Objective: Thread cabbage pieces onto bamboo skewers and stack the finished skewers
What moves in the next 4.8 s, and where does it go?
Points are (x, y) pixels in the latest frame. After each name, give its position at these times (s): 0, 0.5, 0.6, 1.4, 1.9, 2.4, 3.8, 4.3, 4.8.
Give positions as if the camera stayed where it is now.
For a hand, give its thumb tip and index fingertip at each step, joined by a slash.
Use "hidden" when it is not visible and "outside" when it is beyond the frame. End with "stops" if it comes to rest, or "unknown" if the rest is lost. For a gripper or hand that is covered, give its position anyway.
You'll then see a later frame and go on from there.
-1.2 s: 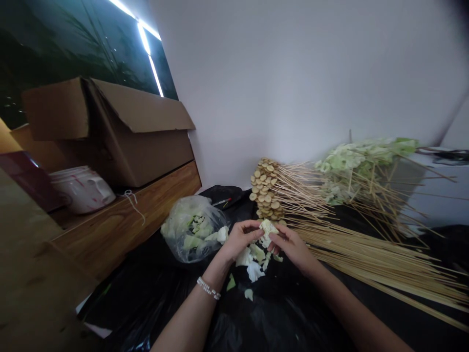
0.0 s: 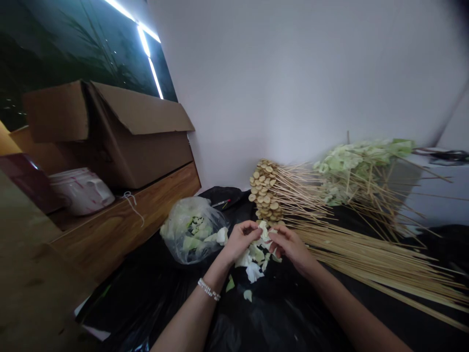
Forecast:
pale cabbage piece: (265, 232) (265, 230) (266, 230) (263, 229) (259, 230) (248, 223) (253, 220) (259, 223) (261, 221)
left hand: (264, 229)/(263, 231) (265, 237)/(264, 232) (265, 237)/(265, 231) (264, 235)/(262, 232) (263, 230)/(258, 232) (249, 222)/(249, 222) (257, 226)/(254, 220) (264, 231)/(260, 222) (259, 225)/(258, 221)
right hand: (268, 233)/(269, 235) (272, 231)/(272, 237) (273, 230)/(273, 237) (264, 237)/(269, 238) (267, 241)/(266, 248) (284, 231)/(281, 235) (278, 232)/(276, 232) (276, 237)/(270, 236) (274, 235)/(269, 235)

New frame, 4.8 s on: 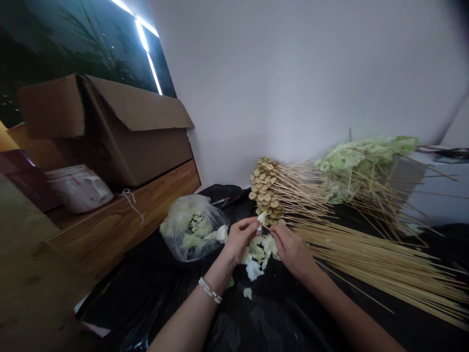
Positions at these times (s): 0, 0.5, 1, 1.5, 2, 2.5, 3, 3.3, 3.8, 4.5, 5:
pale cabbage piece: (262, 219) (252, 214) (252, 216) (277, 216) (275, 220) (269, 225) (269, 225) (272, 223) (270, 222) (264, 230) (265, 228)
bamboo skewer: (322, 266) (307, 258) (306, 261) (326, 268) (323, 262) (319, 264) (320, 267) (321, 265) (320, 263) (317, 260) (314, 260)
ragged white cabbage piece: hidden hidden hidden (254, 235) (254, 226) (250, 215) (257, 221) (260, 218) (257, 219) (251, 224) (250, 221)
left hand: (260, 223)/(259, 220) (250, 218)/(247, 217) (252, 221)/(249, 219) (265, 242)/(263, 230) (252, 225)/(254, 225) (246, 216)/(246, 215) (253, 221)/(255, 221) (247, 220)/(247, 217) (246, 223)/(246, 220) (247, 217)/(247, 218) (244, 217)/(246, 215)
right hand: (274, 233)/(269, 234) (275, 234)/(270, 236) (272, 235)/(269, 240) (284, 225)/(279, 225) (281, 227)/(276, 227) (276, 233)/(271, 234) (276, 234)/(271, 235) (280, 231)/(274, 230) (279, 231)/(273, 231) (273, 236)/(268, 238) (274, 235)/(268, 235)

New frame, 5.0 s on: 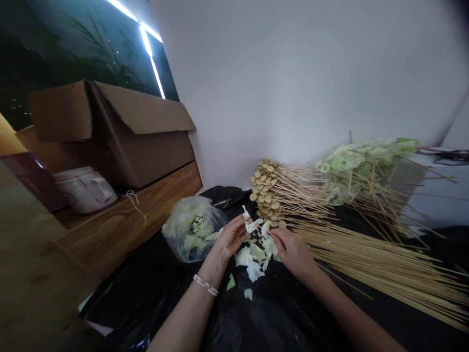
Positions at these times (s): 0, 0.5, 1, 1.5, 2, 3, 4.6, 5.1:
pale cabbage piece: (265, 229) (265, 229) (265, 231) (264, 233) (264, 227) (251, 217) (307, 133) hidden
bamboo skewer: (314, 261) (314, 263) (313, 267) (308, 269) (307, 263) (291, 251) (344, 182) hidden
ragged white cabbage piece: (251, 222) (251, 221) (253, 223) (254, 224) (256, 219) (241, 210) (299, 127) hidden
right hand: (274, 236)/(268, 235) (274, 236)/(268, 236) (274, 237)/(268, 240) (272, 239)/(268, 245) (273, 236)/(267, 238) (273, 237)/(268, 241) (337, 173)/(332, 167) unknown

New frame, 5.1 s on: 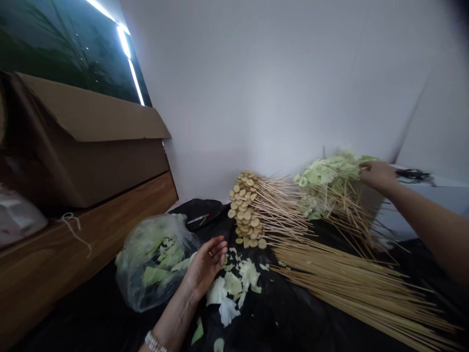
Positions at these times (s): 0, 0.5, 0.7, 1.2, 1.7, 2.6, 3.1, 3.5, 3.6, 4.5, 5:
bamboo skewer: hidden hidden hidden hidden (328, 287) (316, 294) (316, 301) (316, 304) (316, 303) (319, 310) (314, 304)
pale cabbage leaf piece: hidden hidden hidden (233, 287) (238, 284) (238, 257) (239, 253) (244, 257) (245, 254) (245, 261) (243, 259)
left hand: (214, 242)/(221, 239) (219, 243)/(224, 240) (222, 243)/(226, 241) (229, 247)/(231, 248) (249, 276)/(253, 267) (236, 254)/(234, 252) (239, 259)/(236, 251) (239, 257)/(239, 253) (240, 259)/(239, 255) (242, 258)/(239, 259) (243, 259)/(242, 255)

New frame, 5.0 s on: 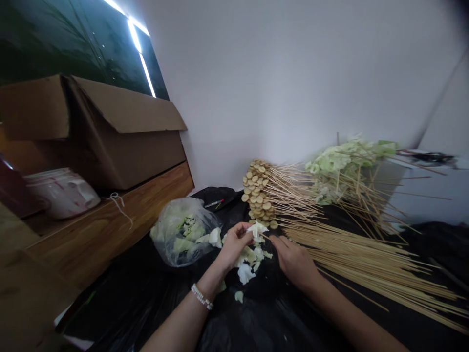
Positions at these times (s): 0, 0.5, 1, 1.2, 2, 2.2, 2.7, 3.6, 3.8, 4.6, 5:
bamboo skewer: (320, 269) (314, 265) (323, 269) (327, 270) (326, 280) (329, 287) (311, 269) (329, 269) (328, 268) (314, 264) (314, 271)
pale cabbage leaf piece: (257, 232) (258, 232) (258, 235) (251, 230) (265, 238) (266, 240) (255, 232) (271, 228) (271, 228) (262, 233) (260, 238)
light green cabbage piece: hidden hidden hidden hidden hidden hidden (249, 255) (249, 255) (249, 255) (245, 233) (247, 227)
left hand: (257, 232)/(256, 230) (259, 234)/(257, 232) (258, 234)/(256, 235) (254, 230)/(251, 231) (264, 237)/(262, 235) (263, 239)/(265, 237) (250, 231)/(251, 227) (254, 235)/(253, 232) (242, 236)/(247, 232) (239, 231)/(241, 229) (246, 230)/(242, 225)
right hand: (280, 247)/(269, 238) (278, 245)/(267, 239) (281, 245)/(268, 230) (282, 244)/(270, 229) (277, 247)/(269, 226) (277, 248)/(269, 226) (276, 246)/(275, 251) (285, 240)/(283, 243) (286, 238)/(285, 242) (277, 243)/(273, 243) (276, 248)/(272, 249)

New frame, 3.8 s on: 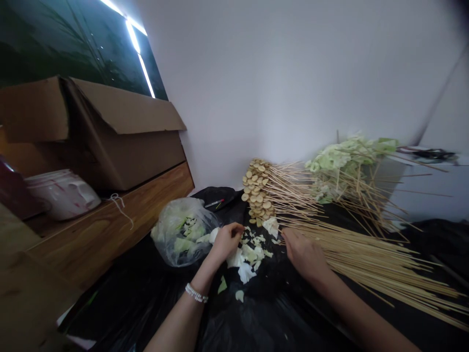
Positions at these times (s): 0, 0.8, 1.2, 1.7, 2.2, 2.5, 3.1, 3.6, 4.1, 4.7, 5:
bamboo skewer: (328, 266) (314, 262) (314, 269) (312, 263) (312, 269) (321, 263) (313, 264) (315, 267) (316, 273) stops
pale cabbage leaf piece: (271, 227) (262, 232) (260, 237) (262, 232) (259, 238) (267, 230) (261, 235) stops
light green cabbage piece: (248, 253) (245, 232) (247, 226) (246, 229) (246, 231) (245, 226) (246, 224) (250, 224) (254, 226) stops
left hand: (242, 235)/(247, 231) (239, 230)/(241, 229) (245, 229)/(242, 225) (245, 227)/(244, 223) (242, 221)/(245, 224) (244, 223)/(239, 216) (245, 224)/(241, 221) (251, 228)/(245, 224) (255, 231)/(248, 226) (258, 233)/(251, 228) (259, 234)/(252, 229)
right hand: (286, 236)/(285, 241) (277, 242)/(273, 242) (276, 247)/(272, 248) (276, 242)/(271, 241) (276, 247)/(271, 246) (280, 240)/(276, 239) (275, 244)/(270, 243) (275, 243)/(273, 246) (277, 245)/(274, 250) stops

